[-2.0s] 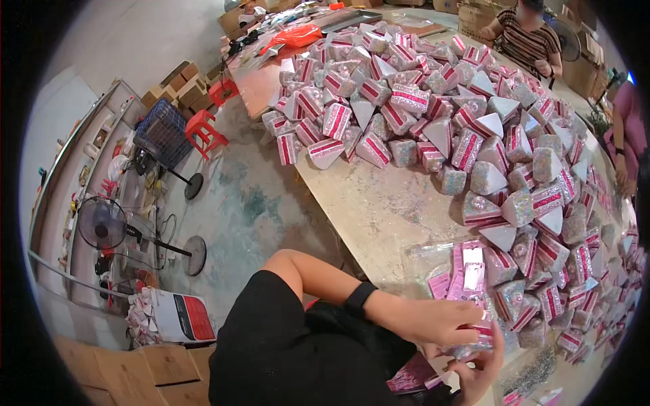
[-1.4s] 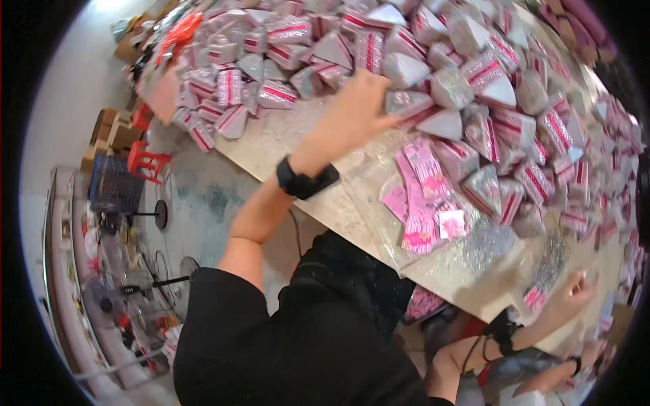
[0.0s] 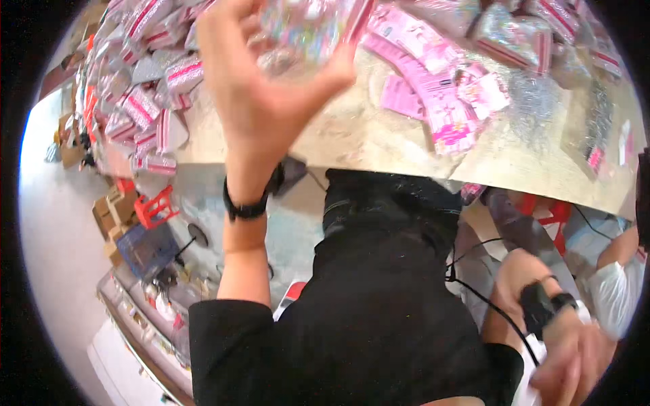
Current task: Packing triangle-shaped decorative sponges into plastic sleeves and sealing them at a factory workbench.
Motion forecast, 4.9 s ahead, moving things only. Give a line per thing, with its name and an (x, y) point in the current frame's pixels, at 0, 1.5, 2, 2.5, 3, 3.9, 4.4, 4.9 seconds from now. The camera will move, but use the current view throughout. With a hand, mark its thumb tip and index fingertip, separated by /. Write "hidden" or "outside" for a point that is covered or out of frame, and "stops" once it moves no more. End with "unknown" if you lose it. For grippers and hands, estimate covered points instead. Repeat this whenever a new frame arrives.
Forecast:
glittery cake-slice sponge: (310, 24) (367, 147) (358, 115) (363, 73) stops
pink paper tag: hidden hidden hidden hidden (459, 141) (438, 166) (455, 175) hidden
left hand: (345, 51)/outside (355, 175)/(369, 110) (360, 144)/(347, 84) (428, 116)/(431, 93) (453, 135)/(458, 118) (428, 146)/(433, 151) (436, 155)/(460, 146) (439, 163)/(446, 155)
right hand: (570, 312)/(576, 302) (621, 152)/(624, 151) (555, 145)/(559, 149) (464, 114)/(476, 117) (465, 125)/(478, 131) (459, 149)/(439, 118) (456, 162)/(461, 163) (465, 171)/(465, 163)

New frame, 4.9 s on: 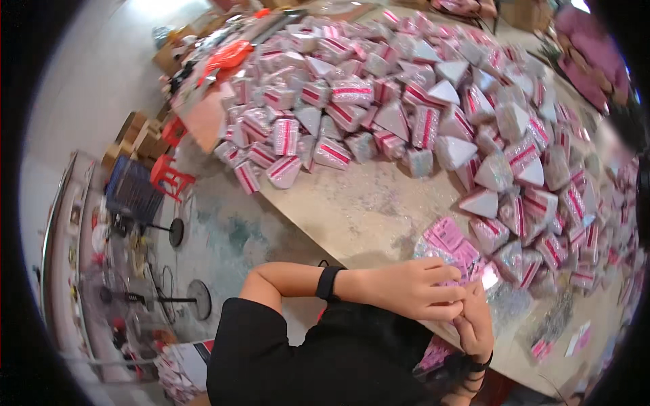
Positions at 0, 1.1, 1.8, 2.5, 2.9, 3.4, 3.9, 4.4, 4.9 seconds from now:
glittery cake-slice sponge: (427, 251) (438, 263) (430, 273) (426, 252) (421, 260) (422, 275) (426, 278) (424, 290) (414, 305)
pink paper tag: hidden (463, 322) (454, 298) (440, 294) (441, 293) (453, 290) (461, 287) (447, 292) (439, 312)
left hand: (445, 308)/(452, 303) (439, 282)/(439, 266) (409, 293)/(428, 249) (398, 279)/(421, 247) (396, 283)/(420, 253) (408, 288)/(426, 251) (414, 293)/(435, 257) (413, 307)/(435, 271) (399, 317)/(429, 292)
right hand: (452, 320)/(454, 316) (463, 305)/(463, 302) (443, 286)/(447, 279) (433, 281)/(437, 273) (432, 283)/(435, 274) (439, 280)/(443, 276) (450, 277)/(453, 272) (450, 292)/(452, 283) (448, 309)/(447, 302)

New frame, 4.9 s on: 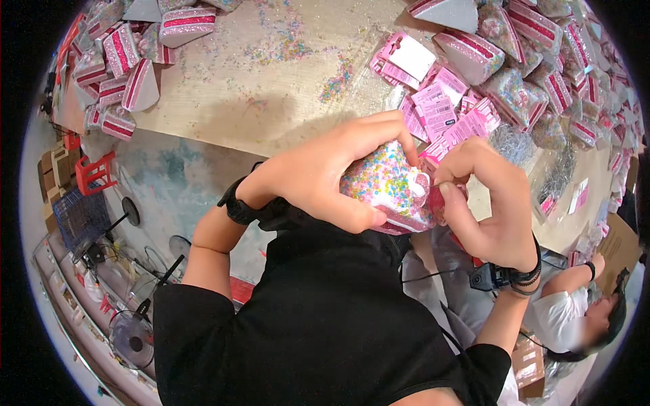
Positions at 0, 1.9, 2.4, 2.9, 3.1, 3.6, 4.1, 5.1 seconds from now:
pink paper tag: hidden (367, 61) (367, 61) (367, 61) (367, 61) (364, 54) (361, 74) (463, 188)
tangle of silver strings: (513, 144) (513, 144) (556, 150) (550, 148) (537, 161) (550, 159) (529, 154) (529, 154)
left hand: (374, 226)/(408, 163) (395, 141)/(422, 102) (356, 135)/(353, 102) (353, 117)/(360, 77) (348, 113)/(350, 73) (347, 101)/(349, 61) (346, 101)/(344, 77) (463, 213)/(484, 179)
right hand: (449, 190)/(446, 182) (544, 171)/(548, 163) (566, 166)/(575, 156) (568, 159)/(575, 160) (558, 167)/(561, 162) (595, 185)/(601, 171) (593, 169)/(593, 157) (514, 189)/(516, 173)

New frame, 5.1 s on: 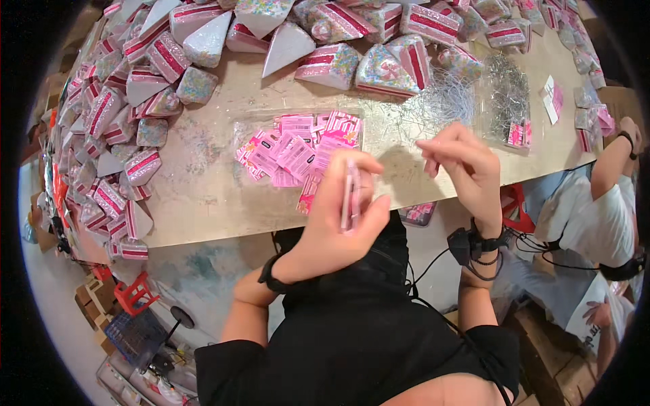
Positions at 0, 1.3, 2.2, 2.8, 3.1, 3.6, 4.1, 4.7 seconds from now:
pink paper tag: (351, 195) (349, 216) (352, 231) (380, 234) (389, 242) hidden hidden hidden
left hand: (385, 210)/(378, 171) (364, 185)/(359, 192) (375, 228)/(375, 204) (402, 268)/(385, 184) (377, 252)/(386, 201) (358, 258)/(383, 255) (361, 239)/(353, 239) (336, 223)/(332, 229)
right hand: (436, 154)/(421, 139) (393, 184)/(383, 167) (393, 225)/(401, 219) (379, 221)/(382, 216) (393, 221)/(386, 215) (389, 248)/(384, 251) (371, 249)/(373, 238) (579, 179)/(576, 184)

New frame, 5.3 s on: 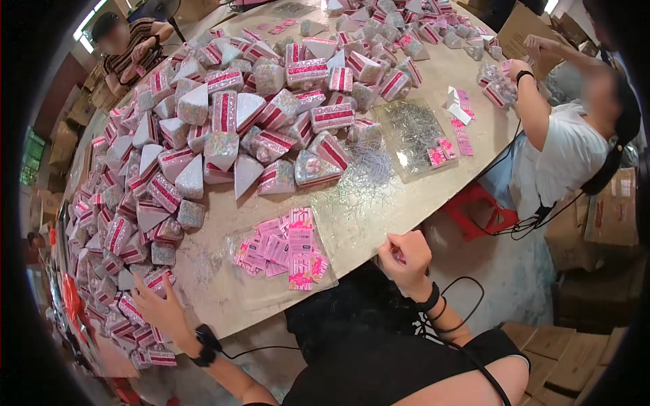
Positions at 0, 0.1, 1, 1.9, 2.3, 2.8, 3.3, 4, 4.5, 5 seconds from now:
glittery cake-slice sponge: (158, 281) (158, 281) (282, 301) (331, 310) (332, 309) (337, 308) (341, 311) (343, 318) (345, 320) (339, 311)
pink paper tag: (399, 256) (393, 259) hidden (358, 294) (354, 292) (362, 305) (371, 309) (374, 324) (371, 324) (361, 302)
left hand: (160, 279)/(138, 279) (157, 282)/(132, 281) (307, 321)/(261, 286) (337, 320)/(330, 304) (338, 317)/(338, 313) (344, 318)/(347, 324) (349, 319)/(354, 315) (343, 329)/(352, 325) (343, 331)/(350, 320) (330, 326)/(347, 314)
right hand: (389, 240)/(390, 239) (381, 244)/(383, 243) (378, 285)/(373, 283) (362, 308)/(358, 305) (362, 300)/(357, 299) (364, 304)/(367, 299) (365, 302)/(371, 306) (365, 305)/(372, 310) (368, 305)/(368, 311) (360, 300)/(357, 302)

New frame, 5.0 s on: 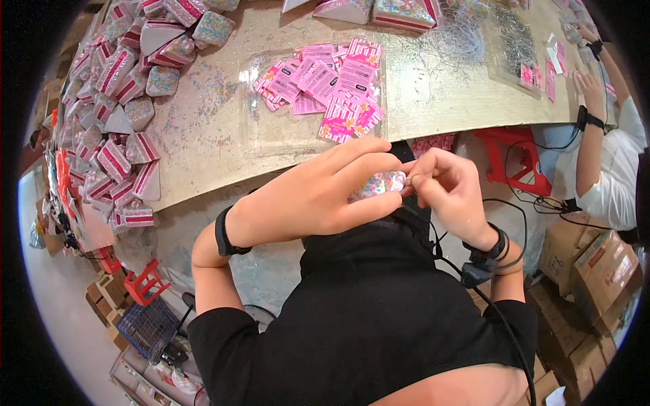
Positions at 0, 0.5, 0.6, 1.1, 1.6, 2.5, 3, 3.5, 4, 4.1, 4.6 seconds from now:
glittery cake-slice sponge: (378, 187) (391, 206) (391, 205) (400, 160) hidden hidden hidden hidden hidden hidden hidden
left hand: (362, 203)/(397, 194) (371, 228)/(394, 221) (372, 227)/(399, 220) (376, 186)/(419, 173) (308, 138)/(297, 91) (347, 134)/(360, 113) (356, 135)/(359, 118) (377, 131)/(379, 122) (378, 134)/(382, 125) (377, 135)/(383, 125) (383, 135)/(378, 118)
right hand: (410, 182)/(406, 183) (429, 223)/(419, 208) (426, 229)/(421, 212) (419, 173)/(425, 152) unknown

